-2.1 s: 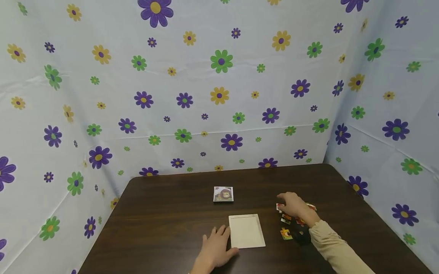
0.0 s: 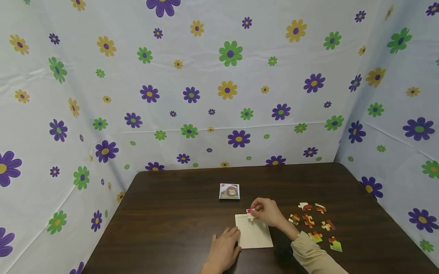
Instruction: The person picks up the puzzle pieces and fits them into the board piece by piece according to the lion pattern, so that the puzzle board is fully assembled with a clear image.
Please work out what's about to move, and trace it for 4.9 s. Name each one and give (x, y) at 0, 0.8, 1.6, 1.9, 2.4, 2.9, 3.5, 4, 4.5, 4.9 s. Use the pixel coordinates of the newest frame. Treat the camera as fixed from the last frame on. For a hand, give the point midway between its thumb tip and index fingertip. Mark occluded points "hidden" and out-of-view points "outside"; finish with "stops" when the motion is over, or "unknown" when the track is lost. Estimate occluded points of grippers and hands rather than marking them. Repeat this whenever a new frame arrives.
cream corner puzzle piece with pink mark: (251, 214) (242, 220) stops
right hand: (252, 213) (243, 220) (242, 220) (244, 225) (242, 223) (242, 223) (242, 224) (252, 208) (278, 201) (298, 204)

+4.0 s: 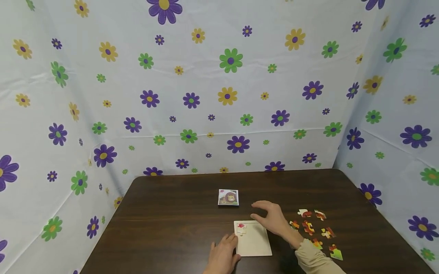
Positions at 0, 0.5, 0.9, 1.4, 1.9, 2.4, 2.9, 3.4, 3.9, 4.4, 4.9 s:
cream edge puzzle piece with brown mane: (305, 213) (305, 213) (305, 213) (302, 211) (302, 211) (299, 210) (283, 207) (261, 210) (251, 224) (250, 228) (248, 228)
right hand: (252, 214) (277, 207) (297, 210) (305, 214) (304, 215) (302, 212) (286, 208) (264, 211) (253, 225) (251, 228) (250, 228)

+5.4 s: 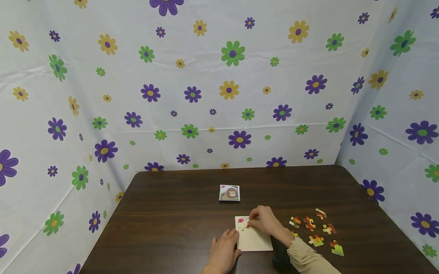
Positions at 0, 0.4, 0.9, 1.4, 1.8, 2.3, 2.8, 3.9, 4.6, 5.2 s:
corner puzzle piece with green leaves and mane: (320, 214) (320, 214) (320, 214) (320, 214) (320, 214) (320, 214) (320, 214) (320, 212) (300, 201) (269, 203)
right hand: (249, 225) (249, 224) (250, 227) (251, 226) (251, 226) (252, 222) (288, 210) (321, 215) (300, 201) (270, 203)

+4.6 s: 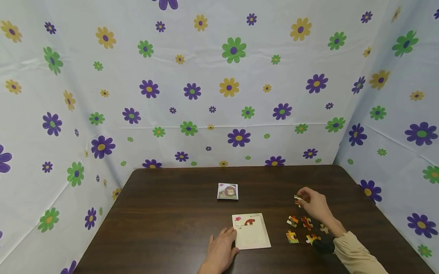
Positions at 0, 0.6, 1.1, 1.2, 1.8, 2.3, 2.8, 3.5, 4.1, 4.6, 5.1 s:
corner puzzle piece with green leaves and mane: (299, 201) (268, 203) (256, 214) (254, 216) (258, 219) stops
right hand: (299, 200) (269, 203) (256, 214) (255, 216) (257, 218) (257, 220) (257, 224) (255, 225) (256, 225) (258, 221) (278, 217)

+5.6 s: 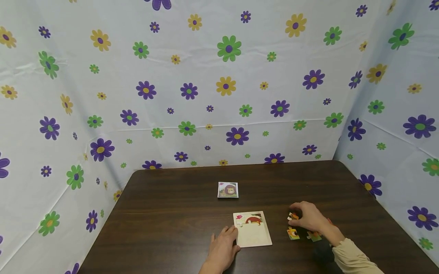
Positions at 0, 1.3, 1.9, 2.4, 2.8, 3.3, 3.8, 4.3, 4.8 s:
orange, cream and green puzzle piece: (293, 217) (291, 216) (291, 214) (278, 211) (257, 217) (244, 229) stops
right hand: (290, 219) (292, 220) (291, 220) (281, 211) (257, 216) (245, 229) stops

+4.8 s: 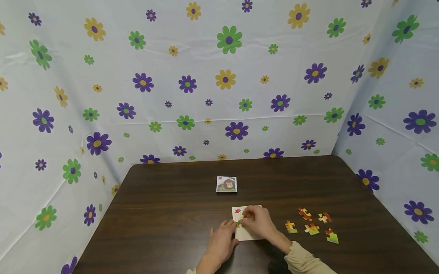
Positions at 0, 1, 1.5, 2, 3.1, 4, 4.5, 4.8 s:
red and orange lion face puzzle piece: (305, 214) (305, 214) (305, 214) hidden (300, 210) (285, 200) (269, 203) (263, 207)
right hand: (243, 221) (241, 222) (256, 209) (285, 207) (304, 214) (286, 199) (271, 201) (264, 206)

